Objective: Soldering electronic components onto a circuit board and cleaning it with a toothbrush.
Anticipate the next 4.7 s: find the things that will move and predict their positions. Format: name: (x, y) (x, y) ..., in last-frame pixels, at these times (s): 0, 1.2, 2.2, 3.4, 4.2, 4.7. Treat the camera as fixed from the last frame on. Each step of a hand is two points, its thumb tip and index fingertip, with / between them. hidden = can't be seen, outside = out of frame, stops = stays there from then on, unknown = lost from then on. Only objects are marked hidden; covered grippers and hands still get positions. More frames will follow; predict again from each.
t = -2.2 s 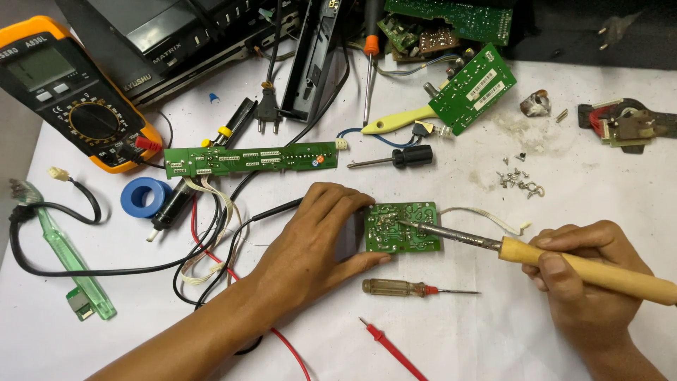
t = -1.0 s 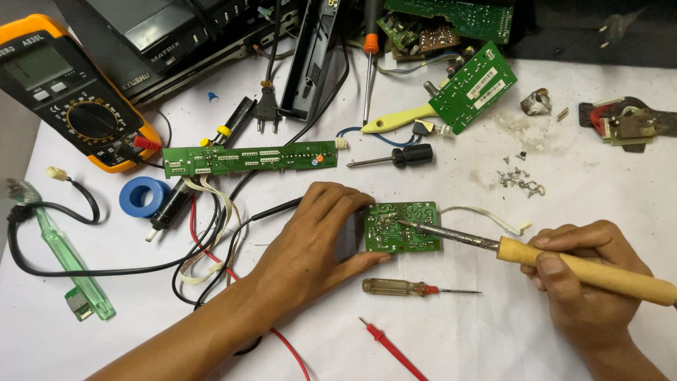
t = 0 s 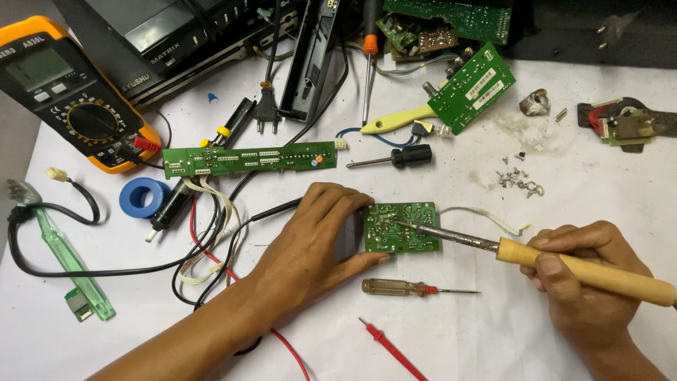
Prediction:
right hand: (544, 251)/(556, 252) (549, 253)/(557, 250) (559, 254)/(564, 251) (561, 255)/(565, 252) (556, 258)/(563, 253) (554, 258)/(558, 254)

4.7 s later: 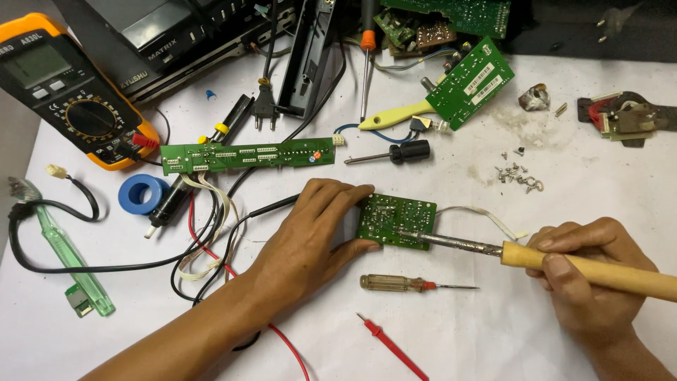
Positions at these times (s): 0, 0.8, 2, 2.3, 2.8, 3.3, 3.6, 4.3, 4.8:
right hand: (552, 253)/(557, 250) (558, 256)/(564, 251) (565, 252)/(572, 251) (559, 253)/(568, 252) (555, 255)/(565, 251) (556, 254)/(564, 251) (557, 256)/(566, 253) (558, 256)/(567, 251) (564, 254)/(571, 249)

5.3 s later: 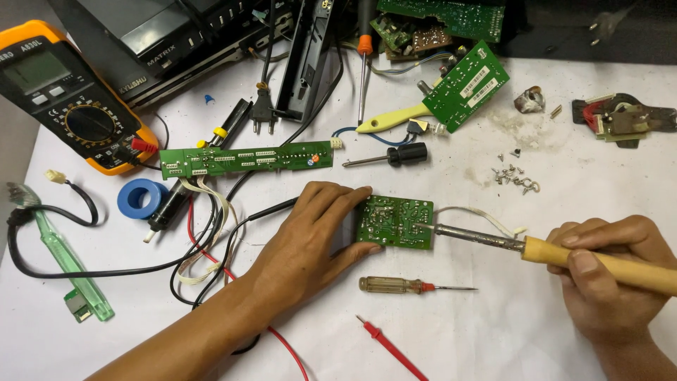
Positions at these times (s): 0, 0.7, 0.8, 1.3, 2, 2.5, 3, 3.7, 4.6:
right hand: (576, 251)/(584, 248) (584, 234)/(582, 240) (581, 236)/(583, 242) (569, 241)/(574, 246) (567, 244)/(570, 247) stops

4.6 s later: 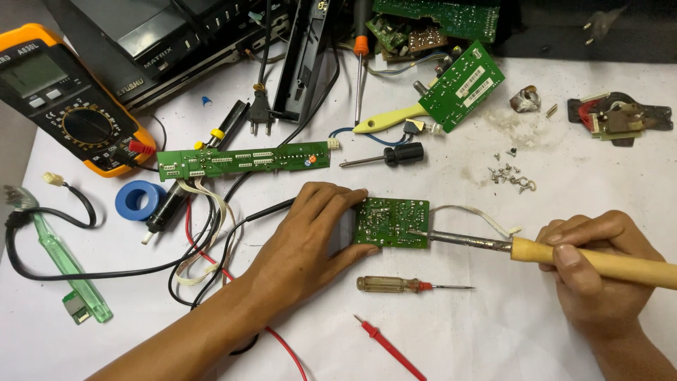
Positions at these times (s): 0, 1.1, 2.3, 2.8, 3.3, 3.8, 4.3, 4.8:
soldering iron with wooden handle: (546, 254) (549, 253) (555, 244) (574, 233) (590, 220) outside (644, 137) (629, 131)
right hand: (562, 244)/(567, 245) (568, 245)/(572, 244) (577, 237)/(577, 237) (600, 225)/(597, 229) (620, 210)/(605, 216) outside (658, 132)/(673, 138) (637, 126)/(654, 135)

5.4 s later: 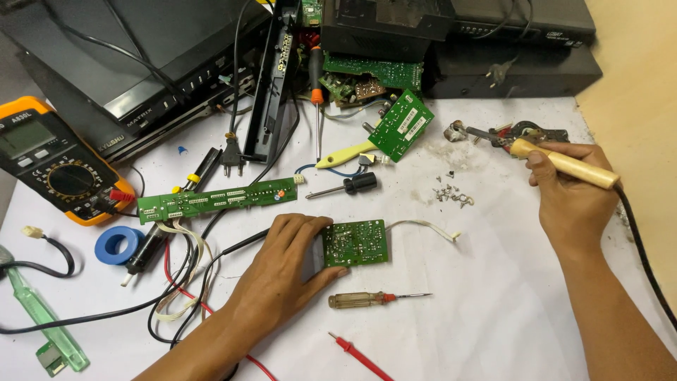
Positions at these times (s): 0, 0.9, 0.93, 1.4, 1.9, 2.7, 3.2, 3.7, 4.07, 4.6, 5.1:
soldering iron with wooden handle: (529, 151) (556, 154) (558, 154) (566, 164) (567, 161) (556, 163) (550, 167) (542, 171) (540, 173) (538, 173) (534, 177)
translucent green toothbrush: (36, 309) (36, 309) (36, 309) (36, 309) (36, 309) (36, 298) (18, 284) outside outside outside outside
black cable with cream connector: (26, 329) (26, 329) (26, 329) (26, 329) (26, 329) (26, 329) (28, 320) (15, 326) (31, 306) outside (33, 341)
left hand: (345, 269)/(330, 223) (346, 270)/(331, 223) (346, 270)/(331, 223) (347, 271)/(332, 221) (214, 202)/(217, 181) (53, 287)/(11, 330) (20, 280)/(21, 291) outside/(29, 272) outside outside/(3, 300) outside/(12, 351)
right hand: (532, 147)/(547, 152) (581, 144)/(585, 164) (583, 144)/(584, 164) (592, 150)/(590, 172) (595, 156)/(581, 167) (584, 159)/(572, 166) (580, 161)/(568, 168) (571, 163)/(569, 166) (569, 163)/(564, 168) (565, 163)/(562, 168) (558, 166)/(554, 172)

